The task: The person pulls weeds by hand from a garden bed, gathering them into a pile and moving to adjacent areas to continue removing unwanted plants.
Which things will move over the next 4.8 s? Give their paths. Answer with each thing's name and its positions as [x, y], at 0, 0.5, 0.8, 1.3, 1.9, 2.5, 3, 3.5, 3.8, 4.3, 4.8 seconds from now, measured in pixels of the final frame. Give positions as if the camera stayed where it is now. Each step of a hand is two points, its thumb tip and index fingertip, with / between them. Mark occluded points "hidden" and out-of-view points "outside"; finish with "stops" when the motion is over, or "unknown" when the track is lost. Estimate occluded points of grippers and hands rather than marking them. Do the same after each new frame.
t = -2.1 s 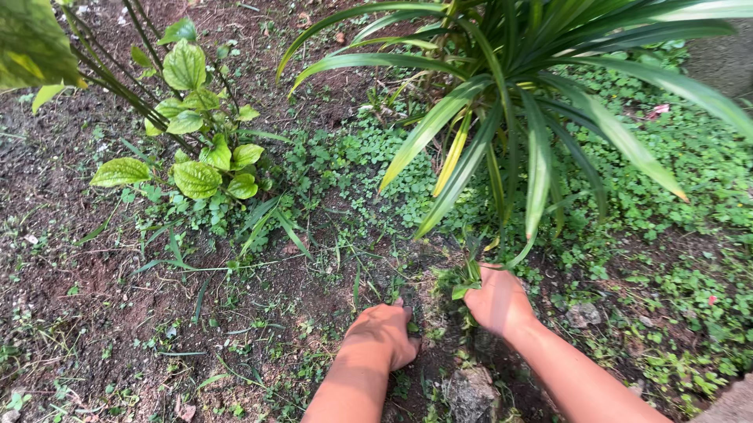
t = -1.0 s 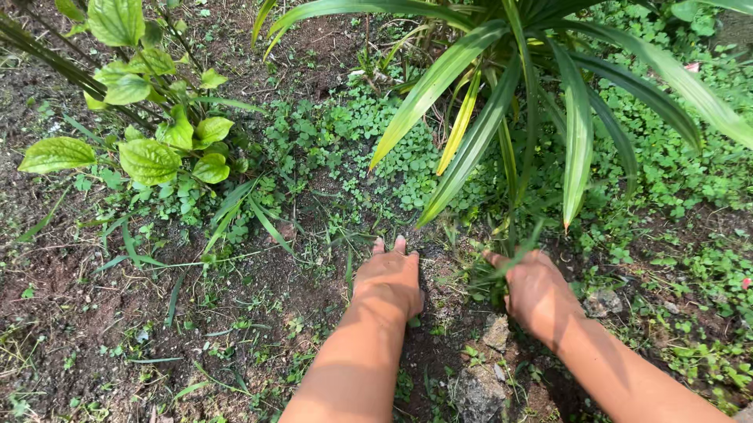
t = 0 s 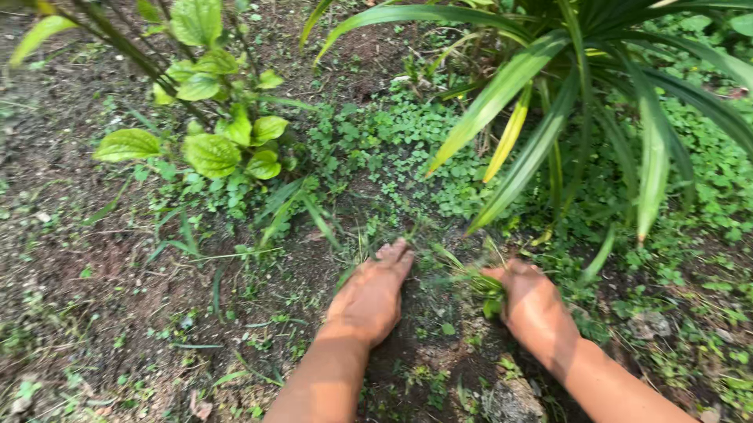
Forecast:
bunch of grass and leafy weeds: [484, 286] [429, 240] [368, 233] [353, 217] [349, 183] [330, 190] [333, 201] [302, 207] [286, 176] [282, 184] [304, 191]
left hand: [385, 286]/[409, 250] [307, 321]/[287, 265] [305, 329]/[282, 262] [304, 333]/[285, 265] [298, 325]/[289, 262] [298, 326]/[292, 264] [289, 328]/[292, 261] [298, 323]/[292, 253] [307, 316]/[294, 250] [293, 318]/[285, 257] [254, 327]/[214, 259]
right hand: [507, 296]/[488, 269] [422, 257]/[414, 243] [364, 263]/[373, 216] [370, 229]/[361, 222] [348, 207]/[350, 179] [334, 201]/[331, 185] [338, 214]/[339, 204] [292, 227]/[304, 208] [273, 224]/[302, 153] [288, 210]/[283, 180] [309, 207]/[304, 190]

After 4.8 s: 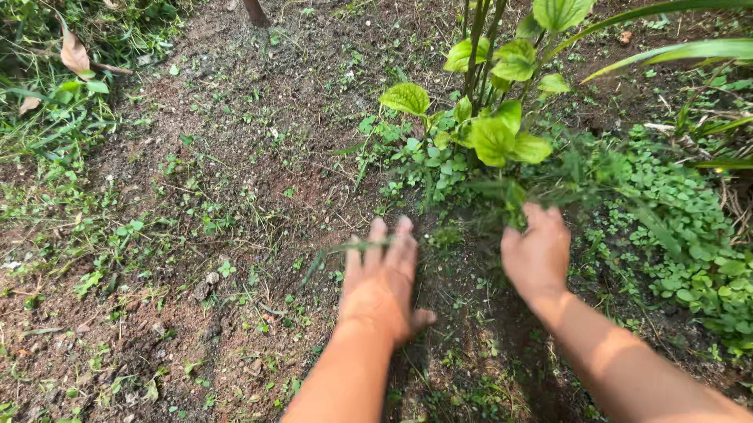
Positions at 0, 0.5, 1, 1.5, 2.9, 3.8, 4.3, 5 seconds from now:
bunch of grass and leafy weeds: [512, 206] [447, 272] [395, 357] [479, 238] [471, 267] [402, 330] [392, 418] [429, 342]
left hand: [426, 321]/[406, 239] [409, 317]/[389, 224] [368, 310]/[383, 231] [370, 304]/[387, 229] [364, 296]/[383, 247] [363, 293]/[386, 248] [353, 306]/[386, 257] [388, 293]/[387, 252]
right hand: [512, 224]/[511, 204] [476, 280]/[473, 267] [431, 377]/[409, 333] [472, 269]/[481, 251] [482, 293]/[480, 265] [443, 348]/[411, 328] [437, 397]/[418, 366] [478, 360]/[453, 337]

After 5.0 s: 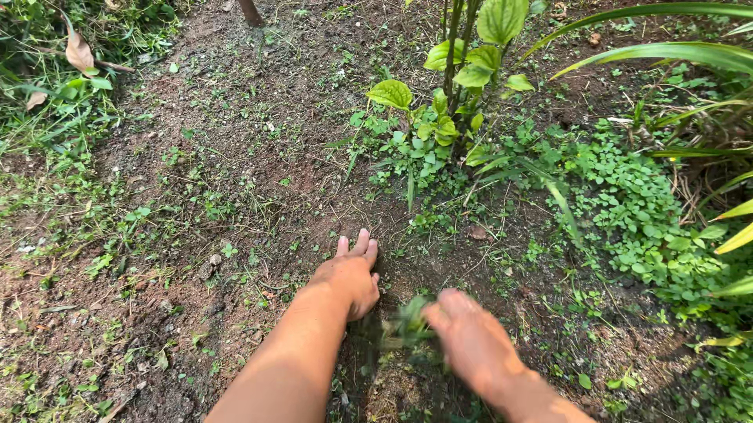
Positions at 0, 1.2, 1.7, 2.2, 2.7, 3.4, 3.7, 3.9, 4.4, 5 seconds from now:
bunch of grass and leafy weeds: [411, 322] [545, 253] [630, 276] [641, 282] [668, 310] [666, 321] [621, 295] [622, 269] [671, 233] [632, 185]
left hand: [373, 275]/[374, 239] [499, 275]/[493, 235] [571, 296]/[563, 247] [576, 297]/[561, 253] [571, 294]/[560, 247] [570, 294]/[559, 248] [560, 294]/[563, 252] [594, 293]/[590, 244] [716, 327]/[638, 276] outside/[610, 295]
right hand: [455, 338]/[433, 318] [577, 262]/[562, 241] [641, 286]/[617, 269] [661, 302]/[662, 303] [688, 304]/[696, 301] [686, 348]/[689, 342] [659, 310]/[659, 286] [678, 292]/[672, 280] outside outside

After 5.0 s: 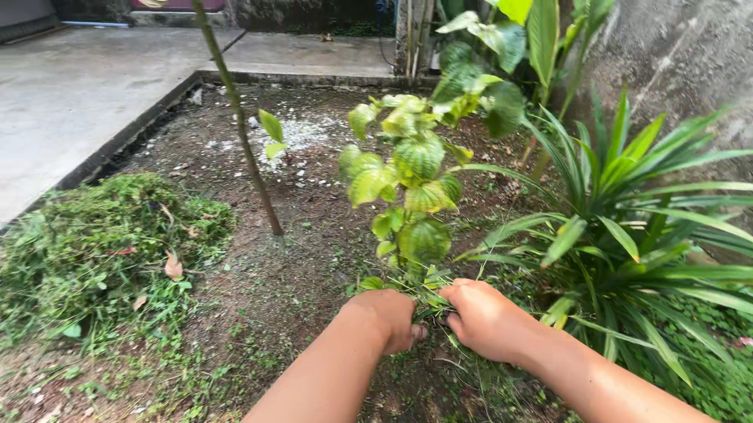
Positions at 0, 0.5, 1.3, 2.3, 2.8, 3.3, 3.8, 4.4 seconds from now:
bunch of grass and leafy weeds: [428, 298] [360, 279] [207, 292] [157, 256] [157, 256] [157, 256] hidden hidden
left hand: [424, 338]/[401, 326] [342, 302]/[327, 304] [177, 320]/[162, 329] [272, 275]/[283, 265] [343, 280]/[353, 270] [452, 297]/[444, 295] [640, 311]/[619, 314] outside
right hand: [448, 318]/[443, 295] [365, 293]/[358, 281] [187, 291]/[165, 279] [283, 247]/[279, 239] [363, 257]/[358, 246] [470, 276]/[457, 265] [658, 290]/[636, 281] outside

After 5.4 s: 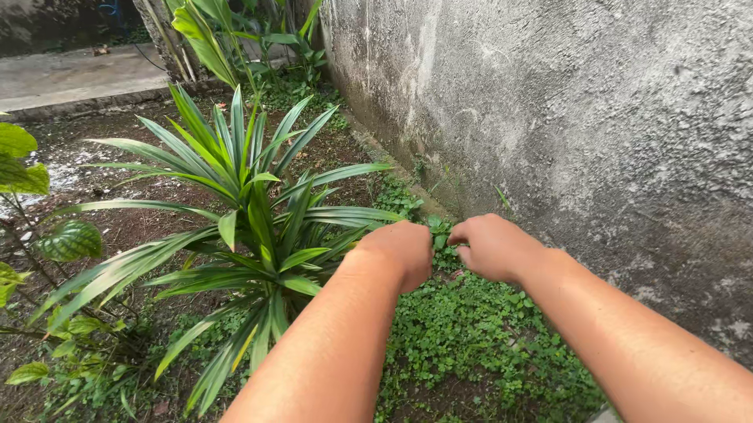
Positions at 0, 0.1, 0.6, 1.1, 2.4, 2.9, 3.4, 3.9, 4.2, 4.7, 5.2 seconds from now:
clump of clover weeds: hidden hidden hidden hidden [449, 320] [449, 320] [456, 331] [445, 341] [448, 346] [450, 351] [450, 359]
left hand: [415, 264]/[415, 261] [407, 265]/[411, 262] [398, 273]/[405, 265] [433, 263]/[419, 271] [445, 320]/[436, 323] [444, 346]/[436, 341] [437, 375]/[439, 349] [433, 389]/[432, 352] [431, 394]/[431, 358] [435, 404]/[433, 360] [437, 413]/[432, 365]
right hand: [462, 252]/[452, 243] [459, 253]/[449, 245] [438, 264]/[432, 254] [468, 251]/[460, 241] [458, 327]/[457, 296] [462, 348]/[455, 329] [481, 357]/[479, 355] [467, 379]/[448, 361] [477, 371]/[467, 366] [456, 387]/[465, 369] [466, 381]/[464, 374]

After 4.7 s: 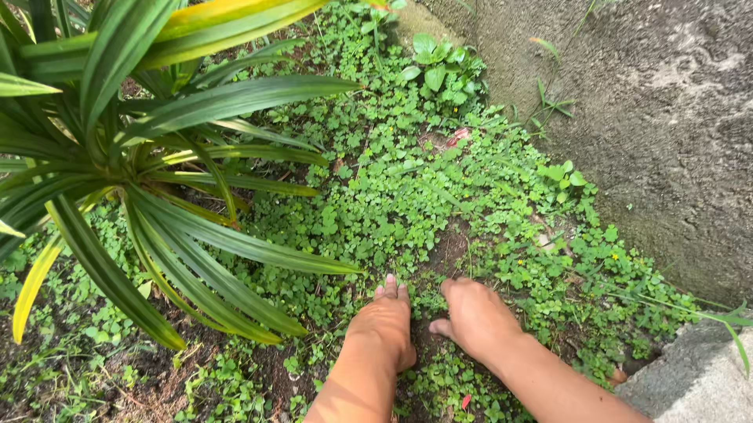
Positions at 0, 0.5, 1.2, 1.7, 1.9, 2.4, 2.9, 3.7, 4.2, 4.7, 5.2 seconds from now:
clump of clover weeds: [445, 296] [434, 296] [481, 300] [509, 250] [481, 264] [477, 294] [517, 275] [531, 302] [527, 318] [533, 326] [678, 220]
left hand: [400, 349]/[399, 280] [401, 358]/[397, 286] [396, 345]/[398, 275] [425, 340]/[427, 265] [449, 328]/[443, 258] [450, 332]/[438, 269] [464, 320]/[443, 262] [436, 319]/[437, 263] [439, 336]/[438, 266] [434, 344]/[437, 273] unknown
right hand: [435, 326]/[450, 298] [447, 311]/[445, 299] [467, 290]/[461, 282] [505, 267]/[499, 260] [476, 310]/[464, 249] [490, 305]/[471, 303] [507, 304]/[515, 250] [554, 332]/[542, 315] [545, 334]/[524, 307] [526, 347]/[515, 323] [632, 243]/[620, 224]

